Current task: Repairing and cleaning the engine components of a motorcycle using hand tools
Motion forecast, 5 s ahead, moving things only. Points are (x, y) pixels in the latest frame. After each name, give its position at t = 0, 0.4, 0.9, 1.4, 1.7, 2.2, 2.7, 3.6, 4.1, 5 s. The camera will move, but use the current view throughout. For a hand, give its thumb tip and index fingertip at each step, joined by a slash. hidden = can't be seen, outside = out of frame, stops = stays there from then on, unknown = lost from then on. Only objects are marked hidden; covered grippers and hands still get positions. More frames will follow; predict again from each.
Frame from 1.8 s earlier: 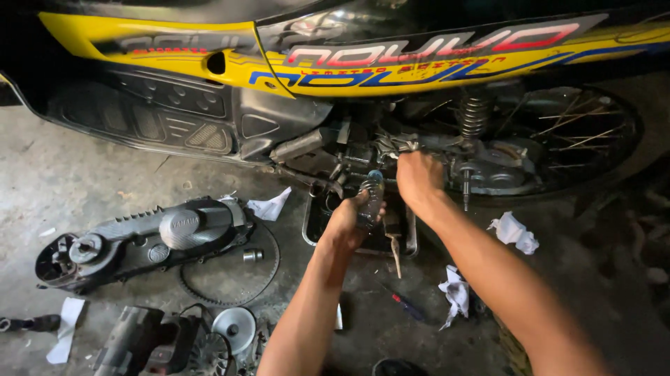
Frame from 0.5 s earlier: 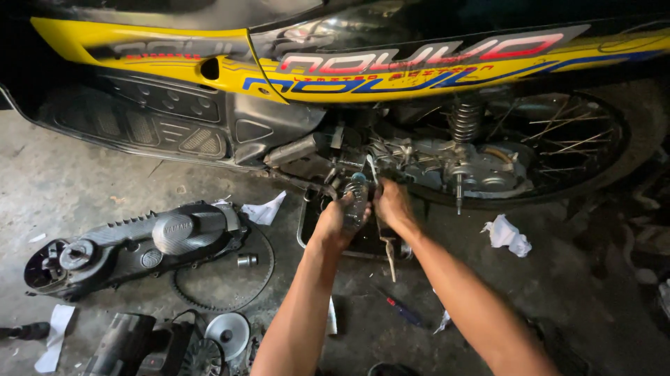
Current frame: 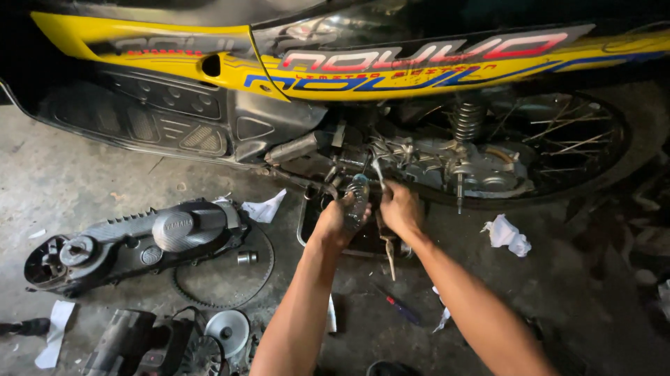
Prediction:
clear plastic bottle with blue cap: (356, 202) (354, 203) (356, 204) (360, 205) (364, 206) (366, 208) (368, 207) (377, 215) (361, 205) (333, 196)
white toothbrush: (381, 179) (378, 187) (384, 180) (384, 185) (396, 183) (386, 194) (406, 186) (419, 199) (381, 187) (351, 180)
left hand: (352, 193)/(357, 202) (350, 192)/(357, 200) (352, 193)/(355, 203) (356, 193)/(363, 203) (359, 196)/(366, 207) (361, 198)/(367, 207) (363, 199)/(368, 208) (376, 205)/(378, 215) (357, 196)/(362, 205) (329, 189)/(332, 197)
right hand: (383, 196)/(378, 192) (382, 203)/(377, 197) (387, 202)/(384, 197) (387, 206)/(383, 198) (396, 203)/(393, 197) (391, 211)/(388, 205) (406, 211)/(402, 209) (409, 211)/(410, 206) (387, 201)/(385, 194) (356, 196)/(355, 187)

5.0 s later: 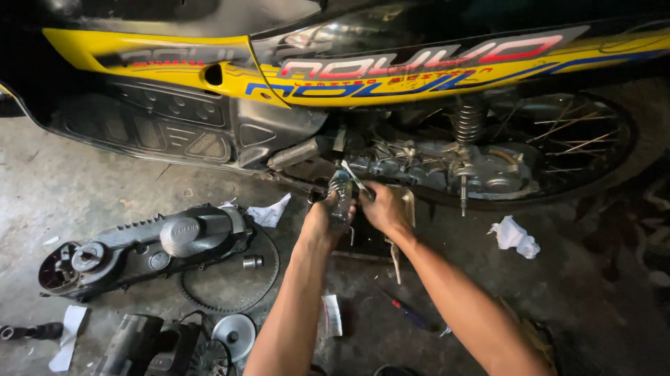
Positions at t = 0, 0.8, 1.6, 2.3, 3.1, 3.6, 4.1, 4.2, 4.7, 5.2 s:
clear plastic bottle with blue cap: (339, 197) (307, 189) (305, 193) (317, 198) (328, 195) stops
white toothbrush: (357, 181) (323, 173) (326, 173) (335, 171) (353, 175) (362, 177) (367, 180) (349, 178) (370, 174) (349, 181)
left hand: (335, 191)/(339, 198) (298, 182)/(305, 187) (297, 182)/(304, 188) (311, 190)/(321, 195) (321, 189)/(328, 194) (324, 189)/(329, 195) (326, 188)/(332, 193) (327, 187)/(332, 192) (326, 189)/(332, 193) (327, 183)/(333, 188)
right hand: (362, 197)/(361, 188) (321, 188)/(316, 190) (320, 186)/(322, 194) (335, 194)/(333, 195) (355, 197)/(353, 198) (360, 203)/(359, 199) (364, 195)/(366, 203) (353, 200)/(353, 203) (371, 195)/(372, 194) (350, 197)/(348, 193)

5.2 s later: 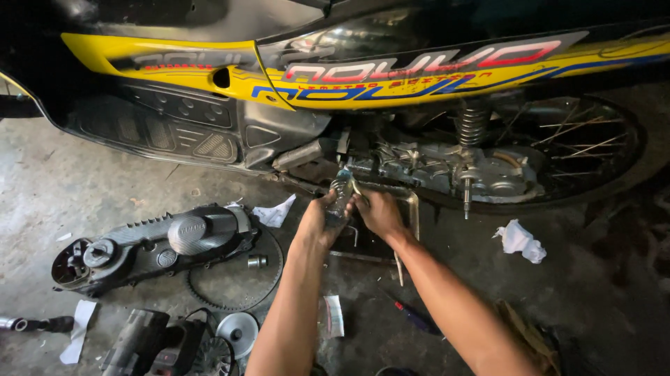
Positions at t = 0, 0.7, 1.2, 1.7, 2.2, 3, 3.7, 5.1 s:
clear plastic bottle with blue cap: (339, 197) (353, 204) (358, 204) (357, 204) (349, 202) (343, 204) (352, 208) (358, 205)
white toothbrush: (356, 186) (382, 184) (379, 192) (386, 188) (382, 188) (372, 178) (392, 174) (398, 181)
left hand: (334, 187)/(341, 192) (347, 199)/(353, 204) (351, 197)/(358, 204) (350, 198)/(357, 204) (343, 198)/(350, 202) (339, 198)/(344, 205) (347, 200)/(353, 207) (352, 197)/(357, 205)
right hand: (357, 202)/(355, 197) (379, 201)/(381, 203) (378, 208)/(374, 209) (383, 213)/(383, 214) (378, 211)/(380, 201) (383, 197)/(379, 188) (409, 190)/(403, 185) (408, 202)/(404, 197)

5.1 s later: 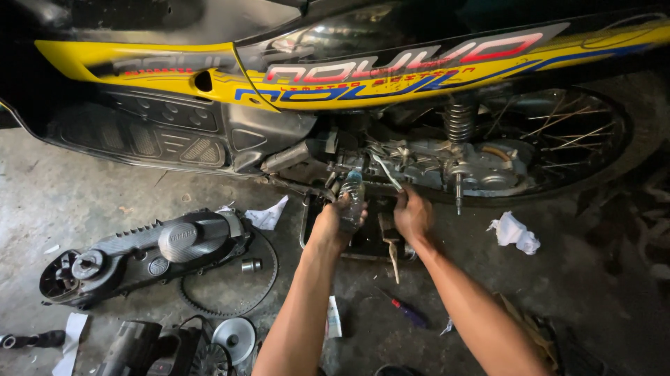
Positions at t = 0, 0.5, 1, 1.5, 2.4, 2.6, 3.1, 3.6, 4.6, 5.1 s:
clear plastic bottle with blue cap: (352, 201) (338, 198) (338, 199) (345, 194) (366, 192) (373, 192) (384, 187) (377, 190) (370, 198) (375, 197)
white toothbrush: (389, 175) (387, 181) (374, 223) (366, 277) stops
left hand: (345, 193)/(351, 201) (334, 193)/(342, 199) (332, 191)/(344, 196) (336, 187)/(346, 194) (327, 194)/(316, 195) (331, 207)/(313, 206) (327, 225)/(318, 212) (321, 222)/(325, 220) (302, 227)/(303, 226) (310, 231)/(309, 230)
right hand: (402, 195)/(398, 190) (400, 199)/(398, 196) (376, 241)/(383, 240) (369, 212)/(373, 219) (357, 202)/(371, 199) (358, 193)/(375, 192) (377, 200)/(391, 194) (373, 204)/(388, 190) (357, 205)/(376, 203) (370, 183)/(372, 193)

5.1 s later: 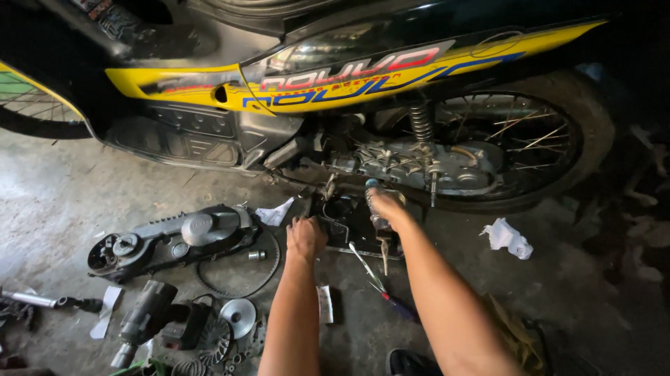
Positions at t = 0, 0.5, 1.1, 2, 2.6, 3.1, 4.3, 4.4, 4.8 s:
clear plastic bottle with blue cap: (377, 203) (380, 202) (373, 199) (372, 192) (374, 199) (373, 198) (365, 197) stops
left hand: (317, 229)/(317, 229) (311, 224)/(317, 229) (310, 226)/(319, 229) (313, 231)/(317, 234) (311, 231)/(314, 232) (312, 231)/(312, 231) (305, 227)/(309, 229) stops
right hand: (371, 189)/(375, 199) (365, 195)/(375, 201) (365, 199)/(376, 200) (364, 186)/(371, 193) (368, 185)/(368, 199) (366, 183)/(370, 193) (360, 189)/(364, 195) (360, 191)/(365, 196) (356, 197)/(367, 199)

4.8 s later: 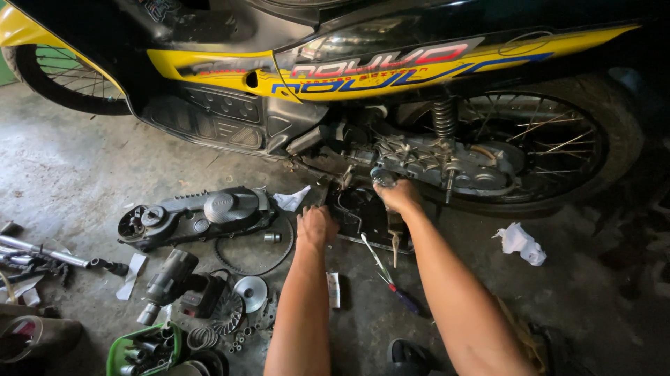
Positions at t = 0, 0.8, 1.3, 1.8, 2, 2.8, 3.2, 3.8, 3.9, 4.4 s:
clear plastic bottle with blue cap: (385, 186) (390, 189) (403, 196) (401, 197) (397, 198) (392, 193) (392, 187) (388, 191) (388, 192) (392, 172)
right hand: (375, 190)/(386, 193) (378, 196)/(397, 197) (398, 204)/(409, 201) (392, 201)/(406, 201) (390, 192)/(401, 198) (385, 187)/(400, 195) (374, 181)/(389, 190) (387, 182)/(394, 189) (386, 183)/(392, 190) (375, 177)/(393, 180)

